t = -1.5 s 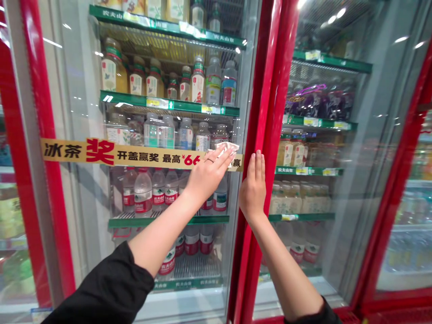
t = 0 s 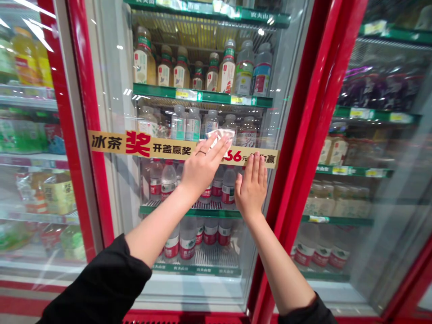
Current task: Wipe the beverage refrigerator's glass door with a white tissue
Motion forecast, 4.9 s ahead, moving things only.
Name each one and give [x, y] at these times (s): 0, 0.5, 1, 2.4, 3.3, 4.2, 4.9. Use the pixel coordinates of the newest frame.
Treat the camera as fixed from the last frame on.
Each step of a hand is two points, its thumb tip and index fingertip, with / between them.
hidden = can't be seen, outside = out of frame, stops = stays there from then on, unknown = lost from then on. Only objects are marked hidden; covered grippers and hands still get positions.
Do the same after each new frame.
white tissue: [221, 139] [210, 142] [203, 157] [175, 136] [209, 132] [142, 132] [137, 129]
left hand: [213, 158]/[232, 142] [199, 161]/[222, 146] [192, 170]/[210, 161] [168, 158]/[186, 139] [197, 149]/[218, 136] [130, 151]/[148, 138] [133, 151]/[141, 128]
right hand: [240, 175]/[252, 155] [228, 176]/[238, 156] [223, 173]/[232, 153] [194, 174]/[197, 153] [223, 179]/[225, 158] [172, 175]/[163, 153] [164, 161]/[164, 136]

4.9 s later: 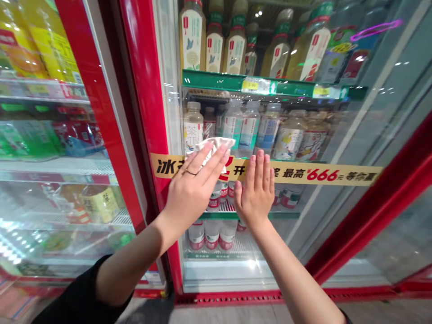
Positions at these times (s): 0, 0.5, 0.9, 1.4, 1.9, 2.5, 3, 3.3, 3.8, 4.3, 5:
white tissue: [216, 148] [183, 151] [178, 169] [166, 173] [170, 176] [178, 190] [184, 193] [176, 177] [197, 179] [207, 188] [231, 175]
left hand: [208, 175]/[233, 153] [182, 181]/[201, 154] [165, 191]/[190, 173] [159, 193]/[181, 177] [161, 194]/[185, 178] [169, 210]/[191, 196] [178, 209]/[196, 196] [177, 197]/[190, 177] [190, 199]/[210, 181] [198, 205]/[223, 193] [221, 195]/[247, 174]
right hand: [237, 180]/[252, 157] [234, 181]/[251, 157] [228, 187]/[236, 169] [222, 190]/[226, 168] [222, 190]/[226, 168] [223, 190]/[226, 167] [224, 189]/[226, 167] [230, 187]/[239, 165] [237, 195]/[249, 177] [239, 196]/[250, 179] [279, 199]/[292, 183]

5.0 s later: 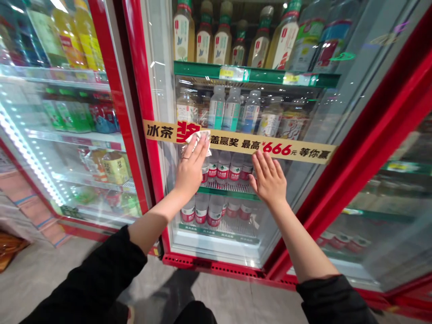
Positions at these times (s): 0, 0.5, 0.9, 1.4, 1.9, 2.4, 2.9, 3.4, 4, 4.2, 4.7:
white tissue: [199, 141] [201, 148] [215, 160] [232, 162] [246, 160] [243, 144] [213, 130] [222, 146] [243, 155] [255, 140] [258, 148]
left hand: [194, 160]/[208, 139] [192, 166]/[211, 150] [204, 174]/[224, 164] [222, 177]/[242, 165] [239, 177]/[258, 163] [237, 164]/[257, 147] [210, 151]/[225, 130] [217, 162]/[235, 149] [230, 167]/[254, 157] [247, 158]/[271, 141] [246, 165]/[271, 152]
right hand: [247, 174]/[253, 156] [249, 174]/[254, 156] [250, 173]/[254, 156] [254, 176]/[262, 157] [257, 176]/[264, 157] [258, 176]/[264, 156] [260, 174]/[263, 156] [261, 174]/[263, 158] [273, 177]/[282, 161] [276, 175]/[287, 159] [282, 180]/[295, 165]

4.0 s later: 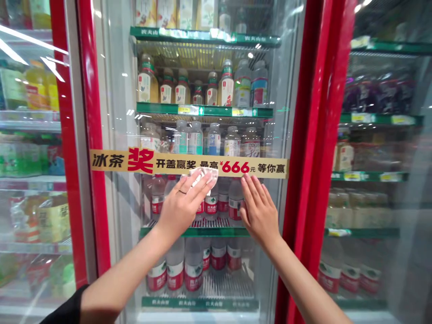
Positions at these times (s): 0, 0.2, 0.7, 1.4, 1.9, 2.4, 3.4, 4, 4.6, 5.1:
white tissue: [205, 178] [213, 161] [219, 170] [239, 165] [246, 167] [256, 174] [278, 191] [269, 199] [260, 194] [257, 194]
left hand: [194, 194]/[215, 178] [210, 181]/[227, 160] [212, 190]/[232, 172] [236, 184]/[253, 167] [239, 186]/[259, 167] [248, 194]/[270, 175] [273, 210]/[288, 197] [264, 215]/[278, 203] [252, 212]/[271, 197] [249, 211]/[269, 199]
right hand: [244, 201]/[243, 179] [246, 198]/[247, 176] [254, 202]/[256, 181] [262, 198]/[268, 178] [289, 198]/[302, 175] [296, 206]/[305, 186] [300, 213]/[312, 193] [298, 213]/[310, 192] [297, 218]/[310, 194] [291, 214]/[299, 192]

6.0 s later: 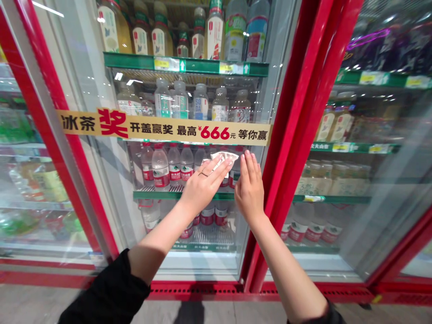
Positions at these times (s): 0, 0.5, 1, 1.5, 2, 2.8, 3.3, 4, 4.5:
white tissue: [224, 160] [215, 157] [196, 152] [187, 151] [188, 151] [189, 160] [199, 158] [181, 155] [182, 157]
left hand: [214, 178]/[235, 165] [207, 176]/[225, 159] [193, 172]/[209, 152] [181, 170]/[198, 149] [183, 168]/[171, 143] [171, 209]/[169, 185] [173, 215]/[178, 189] [161, 210]/[159, 185] [153, 196]/[146, 173]
right hand: [243, 179]/[245, 157] [231, 177]/[230, 154] [227, 177]/[229, 154] [227, 176]/[229, 154] [196, 171]/[185, 148] [190, 175]/[181, 163] [204, 169]/[189, 154] [186, 168]/[169, 150] [188, 170]/[170, 154]

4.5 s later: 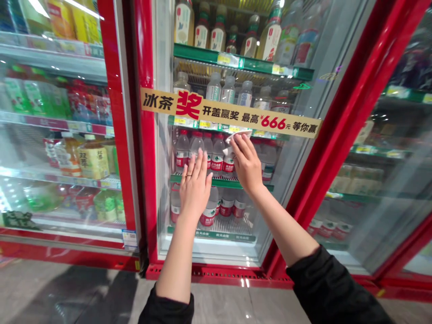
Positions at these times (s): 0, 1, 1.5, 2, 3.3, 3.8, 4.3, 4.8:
white tissue: [237, 141] [232, 138] [222, 135] [219, 134] [197, 141] [184, 132] [176, 129] [160, 130]
left hand: [207, 174]/[205, 152] [206, 184]/[201, 161] [203, 184]/[200, 161] [184, 181]/[182, 159] [173, 191]/[175, 167] [171, 191]/[177, 173] [170, 190]/[177, 175] [163, 188]/[163, 169]
right hand: [239, 154]/[228, 137] [232, 151]/[223, 134] [222, 149]/[215, 132] [221, 147]/[212, 129] [204, 153]/[188, 141] [190, 146]/[175, 132] [182, 146]/[166, 136] [164, 147]/[153, 138]

